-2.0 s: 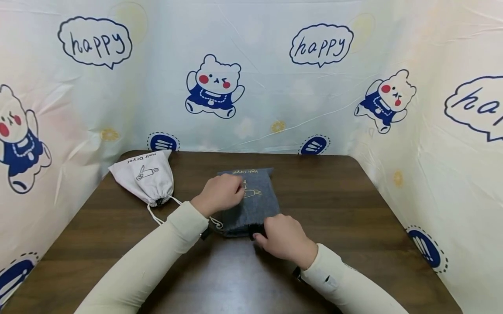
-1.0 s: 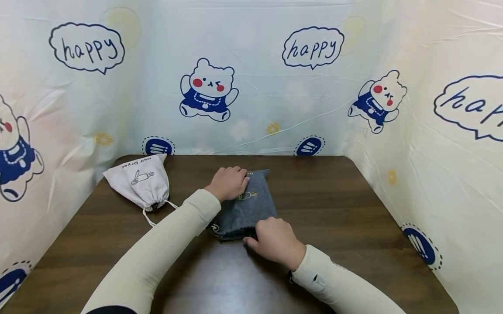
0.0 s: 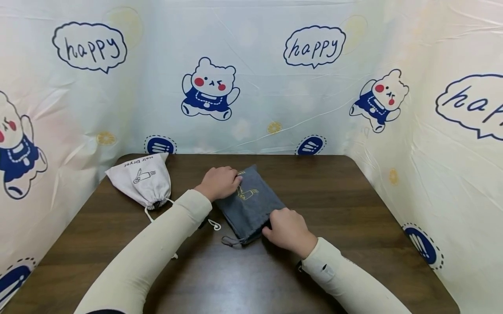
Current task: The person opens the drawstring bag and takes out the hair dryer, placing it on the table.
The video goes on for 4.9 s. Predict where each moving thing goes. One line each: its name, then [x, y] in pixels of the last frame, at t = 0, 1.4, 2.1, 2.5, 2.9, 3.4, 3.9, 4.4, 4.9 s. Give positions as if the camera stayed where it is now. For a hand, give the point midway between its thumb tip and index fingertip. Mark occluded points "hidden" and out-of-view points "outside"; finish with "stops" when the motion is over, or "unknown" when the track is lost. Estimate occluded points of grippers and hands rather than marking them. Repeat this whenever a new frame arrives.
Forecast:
left hand: [232, 177] [220, 189] [213, 189] [208, 188] stops
right hand: [264, 231] [282, 213] [275, 208] [275, 202] [276, 201] stops

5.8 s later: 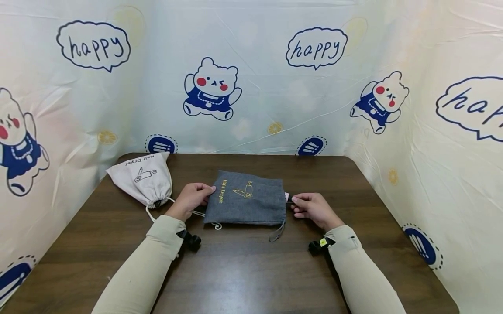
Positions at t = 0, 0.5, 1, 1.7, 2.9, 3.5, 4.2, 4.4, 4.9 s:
right hand: [284, 201] [287, 200] [285, 197] [281, 194] [284, 192] stops

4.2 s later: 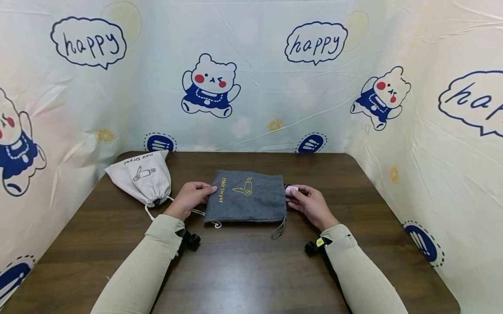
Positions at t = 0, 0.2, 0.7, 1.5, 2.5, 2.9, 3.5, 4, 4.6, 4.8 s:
right hand: [285, 189] [284, 189] [286, 188] [288, 187] [291, 186] [293, 186] [296, 184] stops

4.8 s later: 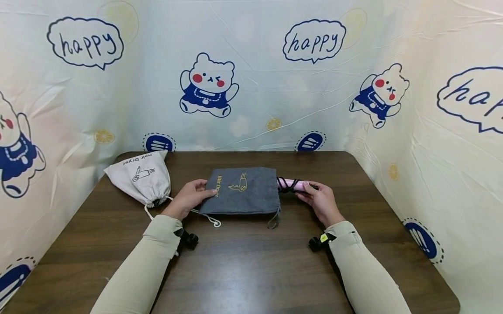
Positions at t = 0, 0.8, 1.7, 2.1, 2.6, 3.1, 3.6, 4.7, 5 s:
right hand: [296, 182] [299, 182] [302, 182] [303, 181] [304, 181] [305, 181] [308, 181] stops

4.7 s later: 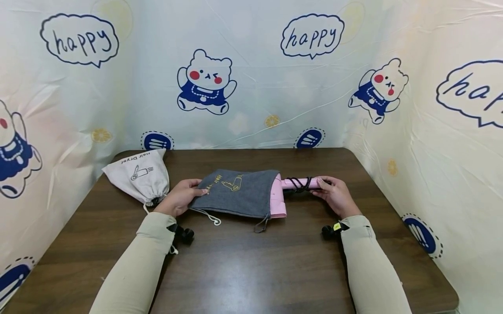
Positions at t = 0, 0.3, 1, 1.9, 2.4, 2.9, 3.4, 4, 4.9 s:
pink hair dryer: [288, 186] [287, 187] [289, 190] [301, 179] [313, 170] [322, 164] [332, 162] [338, 161] [337, 164]
right hand: [308, 179] [309, 180] [312, 181] [326, 177] [339, 176] [346, 175] [351, 175] [353, 175] [346, 184]

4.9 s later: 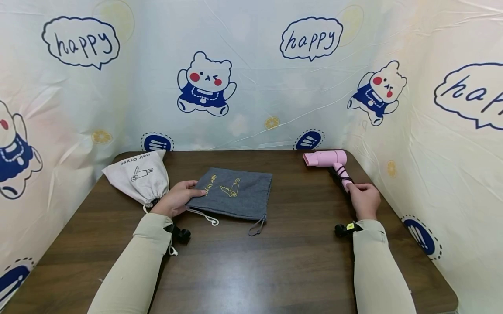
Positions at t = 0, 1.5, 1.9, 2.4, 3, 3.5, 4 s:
left hand: [197, 187] [196, 186] [198, 185] [202, 188] [219, 204] [221, 204] [227, 203]
right hand: [345, 185] [344, 185] [340, 179] [272, 182] [244, 204] unknown

